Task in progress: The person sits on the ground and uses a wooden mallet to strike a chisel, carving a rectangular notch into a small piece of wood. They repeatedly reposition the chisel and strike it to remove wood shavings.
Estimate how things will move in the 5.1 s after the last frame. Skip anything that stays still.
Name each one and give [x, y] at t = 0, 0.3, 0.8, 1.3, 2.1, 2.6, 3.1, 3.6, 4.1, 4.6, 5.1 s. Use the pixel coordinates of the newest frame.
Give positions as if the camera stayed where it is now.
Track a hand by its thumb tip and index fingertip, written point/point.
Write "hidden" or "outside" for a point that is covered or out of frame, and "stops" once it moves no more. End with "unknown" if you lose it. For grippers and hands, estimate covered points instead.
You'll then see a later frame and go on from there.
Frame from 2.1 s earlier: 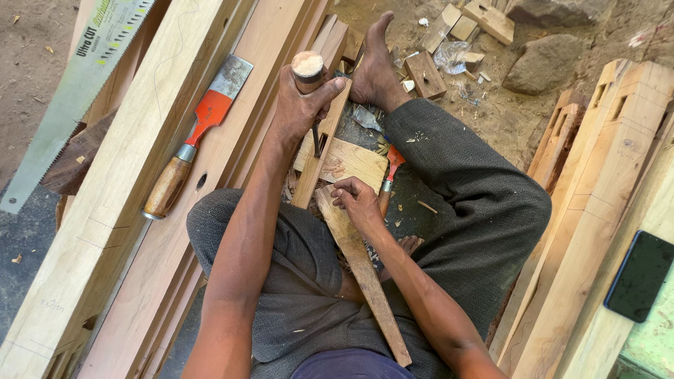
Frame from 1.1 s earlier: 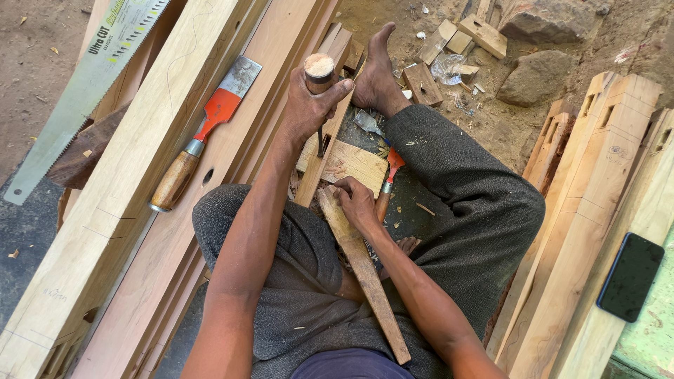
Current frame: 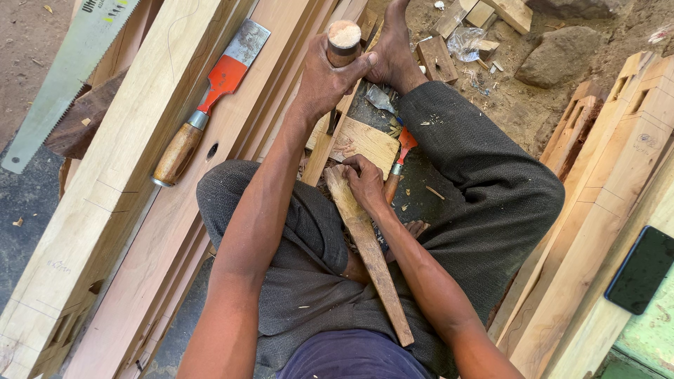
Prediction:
narrow chisel with round wooden handle: [340, 63] [341, 64] [345, 64] [348, 64] [353, 67] [354, 67] [356, 67] [359, 69] [363, 69] [366, 69] [372, 68]
left hand: [374, 60]/[353, 50] [375, 62]/[354, 51] [376, 65]/[355, 47] [383, 65]/[369, 59] [388, 69]/[377, 66] [389, 70]/[380, 62] [390, 71]/[381, 63] [392, 73]/[383, 60] [394, 74]/[387, 62] [397, 74]/[390, 60] [398, 77]/[386, 56]

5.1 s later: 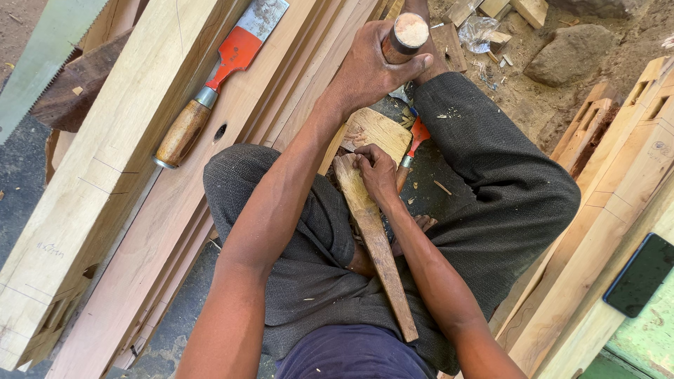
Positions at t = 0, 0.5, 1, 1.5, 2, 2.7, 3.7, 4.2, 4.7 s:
left hand: [422, 67]/[409, 43] [427, 67]/[415, 50] [430, 67]/[422, 51] [432, 66]/[423, 49] [434, 69]/[427, 49] [432, 71]/[425, 52] [435, 71]/[426, 58] stops
right hand: [359, 156]/[355, 155] [355, 162]/[360, 138] [340, 170]/[351, 134] [341, 171]/[340, 141] [338, 165]/[337, 138] [340, 160]/[341, 129] [347, 150]/[360, 113] [343, 153]/[353, 117] [344, 152]/[355, 115]

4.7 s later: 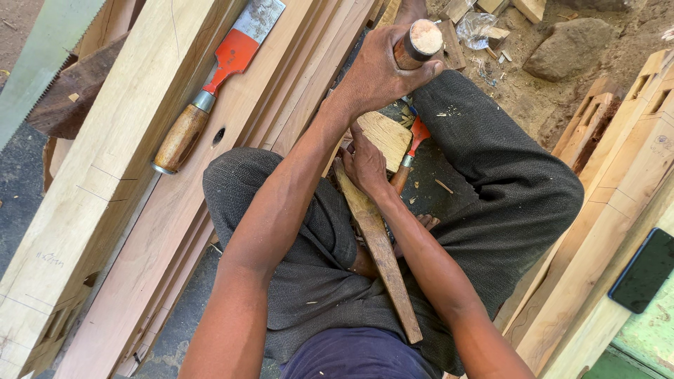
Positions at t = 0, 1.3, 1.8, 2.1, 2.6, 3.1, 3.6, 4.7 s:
narrow chisel with round wooden handle: [406, 58] [408, 59] [406, 60] [407, 61] [406, 62] [405, 59] [390, 63] [360, 60]
flat tapered wooden mallet: [377, 240] [377, 240] [377, 240] [377, 240] [377, 240] [377, 240] [376, 234] [388, 217]
left hand: [440, 72]/[433, 53] [440, 73]/[433, 56] [439, 73]/[430, 56] [440, 74]/[433, 57] [439, 76]/[432, 59] [436, 73]/[430, 53] [428, 69]/[420, 56] [395, 62]/[379, 55]
right hand: [345, 151]/[356, 112] [350, 139]/[367, 107] [353, 139]/[355, 115] [353, 139]/[357, 113] [354, 136]/[353, 111] [351, 160]/[359, 122] [365, 219]/[394, 197] [385, 255]/[388, 227]

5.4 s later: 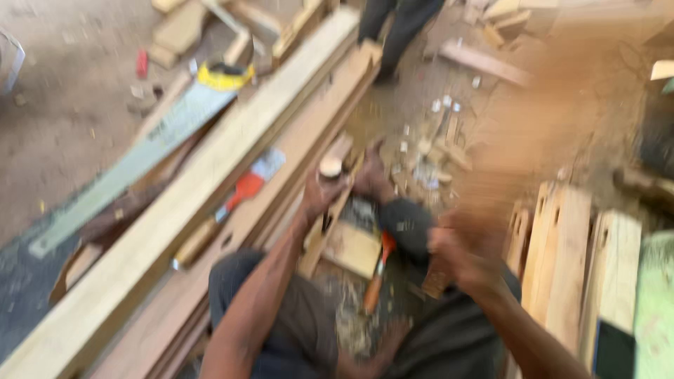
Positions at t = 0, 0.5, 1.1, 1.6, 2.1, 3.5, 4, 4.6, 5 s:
narrow chisel with round wooden handle: [329, 184] [326, 178] [329, 181] [329, 185] [329, 188] [328, 187] [329, 196] [335, 163] [303, 244]
flat tapered wooden mallet: [500, 158] [506, 191] [408, 182] [375, 200] [555, 216] [392, 206] [464, 181] [359, 315] [356, 312]
left hand: [351, 180]/[339, 169] [352, 177]/[342, 174] [351, 182]/[347, 180] [349, 184]/[343, 183] [348, 189]/[345, 188] [345, 190]/[341, 188] [345, 193]/[339, 192] [354, 144]/[346, 153] [321, 226]/[322, 221]
right hand: [436, 232]/[447, 202] [448, 223]/[462, 186] [409, 244]/[418, 216] [391, 253]/[401, 225] [491, 221]/[495, 190] [410, 278]/[417, 248] [391, 253]/[400, 224] [362, 342]/[360, 338] [358, 329]/[357, 331]

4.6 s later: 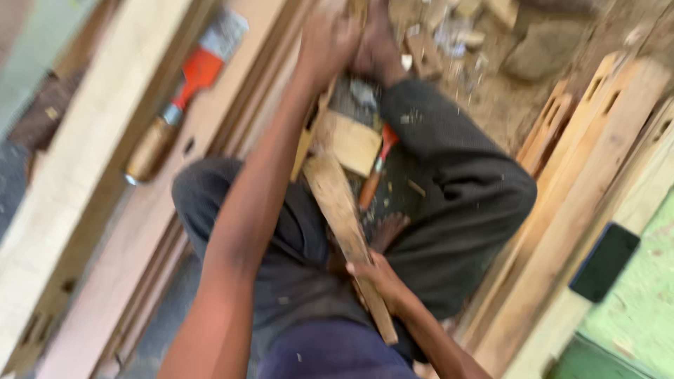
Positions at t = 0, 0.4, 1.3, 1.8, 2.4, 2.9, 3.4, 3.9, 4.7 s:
narrow chisel with round wooden handle: [332, 53] [288, 162] [287, 63] [272, 77] [269, 86] [292, 83] [294, 74] [305, 72] [312, 103]
flat tapered wooden mallet: [349, 238] [345, 233] [344, 231] [349, 227] [348, 238] [368, 224] [601, 156] [414, 79] [588, 158]
left hand: [362, 23]/[349, 36] [311, 140]/[312, 132] [319, 59]/[306, 57] [300, 55]/[293, 73] [285, 62]/[277, 64] [324, 69]/[313, 64] [325, 69]/[318, 67] [337, 78]/[332, 76] [340, 99]/[330, 103]
right hand: [349, 265]/[348, 257] [346, 251]/[345, 248] [348, 253]/[348, 259] [351, 250]/[351, 256] [347, 255]/[348, 256] [363, 264]/[367, 248] [474, 185]/[508, 127] [402, 187]/[419, 147] [457, 200]/[478, 157]

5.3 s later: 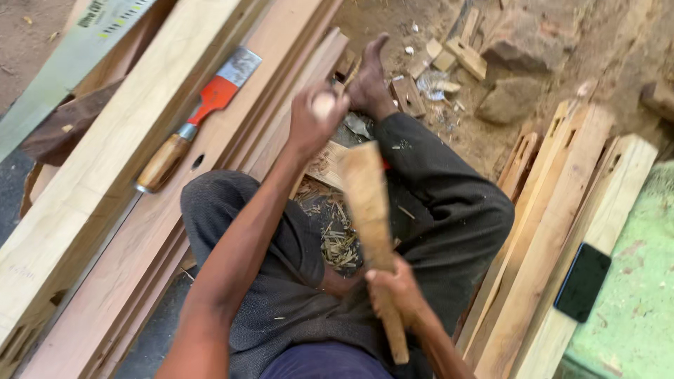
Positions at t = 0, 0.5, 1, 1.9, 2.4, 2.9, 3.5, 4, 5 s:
narrow chisel with round wooden handle: [318, 116] [312, 149] [295, 188] [345, 96] [323, 104] [313, 101] [322, 120] [335, 148] [293, 109]
flat tapered wooden mallet: [376, 240] [337, 275] [345, 267] [342, 267] [339, 264] [342, 267] [343, 269] [367, 253] [413, 203]
left hand: [346, 104]/[333, 103] [332, 141]/[326, 143] [300, 195]/[301, 196] [353, 101]/[346, 76] [353, 103]/[340, 89] [338, 93]/[331, 95] [352, 116]/[342, 114] [363, 146]/[348, 143] [313, 94]/[311, 89]
right hand: [371, 272]/[372, 258] [336, 287]/[336, 284] [342, 284]/[341, 280] [340, 286]/[341, 283] [339, 283]/[340, 282] [341, 286]/[341, 284] [342, 288]/[341, 284] [358, 291]/[363, 274] [390, 259]/[402, 236]

